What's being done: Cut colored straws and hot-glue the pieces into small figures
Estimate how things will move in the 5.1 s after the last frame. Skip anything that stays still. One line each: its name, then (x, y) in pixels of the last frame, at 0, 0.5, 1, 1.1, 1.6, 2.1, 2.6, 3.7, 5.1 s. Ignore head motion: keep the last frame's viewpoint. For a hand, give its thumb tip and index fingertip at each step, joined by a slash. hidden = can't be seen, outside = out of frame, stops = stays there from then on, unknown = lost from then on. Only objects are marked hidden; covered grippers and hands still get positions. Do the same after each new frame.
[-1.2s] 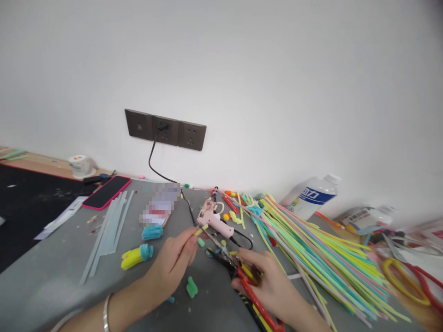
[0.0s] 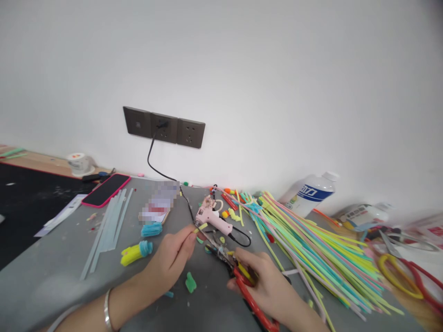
red and yellow handled scissors: (235, 266) (232, 271) (261, 238) (267, 228) (259, 233) (266, 240) stops
short pale yellow fuzzy straw: (201, 228) (199, 226) (192, 218) (194, 220) (198, 224) (209, 241) (206, 245) (204, 242) (206, 248)
left hand: (195, 234)/(196, 253) (192, 233)/(196, 249) (189, 223)/(194, 239) (191, 225)/(193, 243) (197, 231)/(198, 250) (204, 249)/(208, 266) (204, 246)/(203, 271) (204, 248)/(207, 266) (204, 252)/(205, 275)
right hand: (223, 280)/(242, 281) (221, 281)/(237, 285) (246, 240)/(265, 252) (256, 231)/(268, 240) (260, 232)/(261, 227) (219, 238)/(216, 232) (208, 242)/(209, 245) (208, 245)/(203, 246) (206, 244)/(207, 251)

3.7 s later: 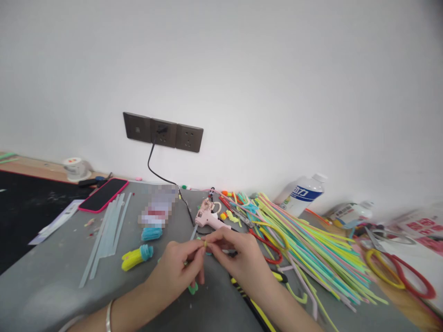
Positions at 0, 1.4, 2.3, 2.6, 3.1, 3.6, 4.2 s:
short pale yellow fuzzy straw: (205, 243) (208, 248) (210, 250) (211, 252) (211, 253) (211, 255) (216, 259)
left hand: (205, 250)/(208, 267) (206, 253)/(207, 275) (207, 255)/(213, 265) (207, 258)/(214, 263) (204, 256)/(210, 262) (207, 256)/(214, 265) (209, 261)/(217, 271)
right hand: (209, 246)/(204, 247) (208, 244)/(209, 251) (215, 248)/(214, 254) (216, 255)/(214, 265) (214, 254)/(215, 253) (211, 253)/(213, 257) (218, 260)/(217, 258)

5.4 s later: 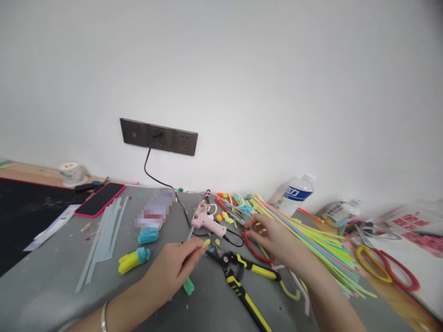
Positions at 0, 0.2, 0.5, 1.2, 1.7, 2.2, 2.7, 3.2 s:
red and yellow handled scissors: (252, 234) (252, 233) (257, 230) (251, 274) (242, 280) (246, 292) (248, 309) (247, 311)
short pale yellow fuzzy straw: (206, 243) (201, 235) (198, 231) (200, 236) (198, 238) (202, 248) (205, 253) (204, 254)
left hand: (201, 249)/(205, 258) (199, 242)/(202, 252) (196, 238)/(199, 248) (196, 243)/(206, 247) (195, 245)/(190, 269) (199, 255)/(201, 276) (201, 260)/(203, 284) (200, 261)/(207, 280)
right hand: (245, 232)/(245, 231) (258, 238)/(258, 233) (263, 234)/(267, 233) (244, 286)/(254, 282) (230, 298)/(255, 296) (234, 312)/(263, 312) (235, 326)/(248, 324) (240, 322)/(243, 317)

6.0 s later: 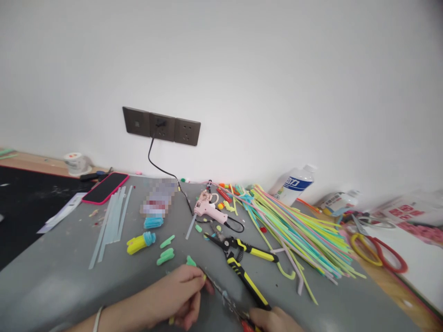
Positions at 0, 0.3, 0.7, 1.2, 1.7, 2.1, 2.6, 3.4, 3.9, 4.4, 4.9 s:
short pale yellow fuzzy straw: (205, 277) (201, 271) (202, 227) (205, 224) (203, 226) (203, 230) (203, 235) (204, 237) (204, 236) (204, 242) (206, 240)
left hand: (215, 276)/(212, 295) (207, 273)/(205, 291) (208, 229)/(207, 241) (210, 225)/(210, 237) (205, 230)/(206, 245) (202, 233)/(205, 246) (202, 236)/(205, 254) (202, 239)/(207, 256) (203, 240)/(210, 249) (205, 245)/(208, 260) (204, 244)/(207, 262)

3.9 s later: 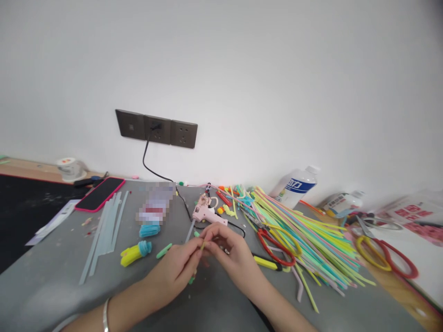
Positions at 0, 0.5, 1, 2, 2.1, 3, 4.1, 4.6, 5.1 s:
red and yellow handled scissors: (271, 238) (271, 238) (271, 238) (271, 238) (271, 238) (271, 238) (299, 257) (292, 264) (282, 275)
short pale yellow fuzzy straw: (202, 246) (202, 252) (204, 250) (204, 243) (204, 243) (206, 255) (196, 239) (197, 241) (196, 233)
left hand: (202, 250)/(209, 259) (204, 255)/(207, 271) (203, 255)/(205, 274) (203, 250)/(199, 273) (203, 248)/(196, 273) (209, 260)/(204, 275) (200, 240)/(195, 258) (201, 241)/(195, 260) (197, 238)/(196, 254)
right hand: (204, 240)/(207, 246) (206, 247)/(203, 254) (202, 255)/(205, 249) (212, 234)/(207, 236) (212, 235)/(208, 234) (214, 245)/(212, 247) (288, 250)/(303, 261) unknown

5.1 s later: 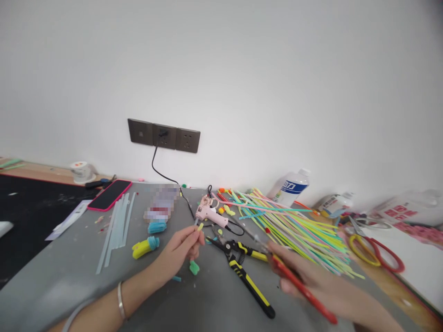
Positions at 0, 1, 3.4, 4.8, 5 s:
red and yellow handled scissors: (276, 260) (239, 271) (272, 282) (272, 225) (272, 225)
short pale yellow fuzzy straw: (201, 227) (202, 236) (206, 270) (202, 242) (220, 218)
left hand: (202, 230)/(201, 246) (201, 237)/(204, 255) (215, 278)/(214, 284) (210, 242)/(206, 260) (199, 230)/(200, 241)
right hand: (275, 280)/(267, 253) (234, 286)/(256, 289) (271, 285)/(273, 292) (214, 241)/(211, 246) (231, 219)/(230, 223)

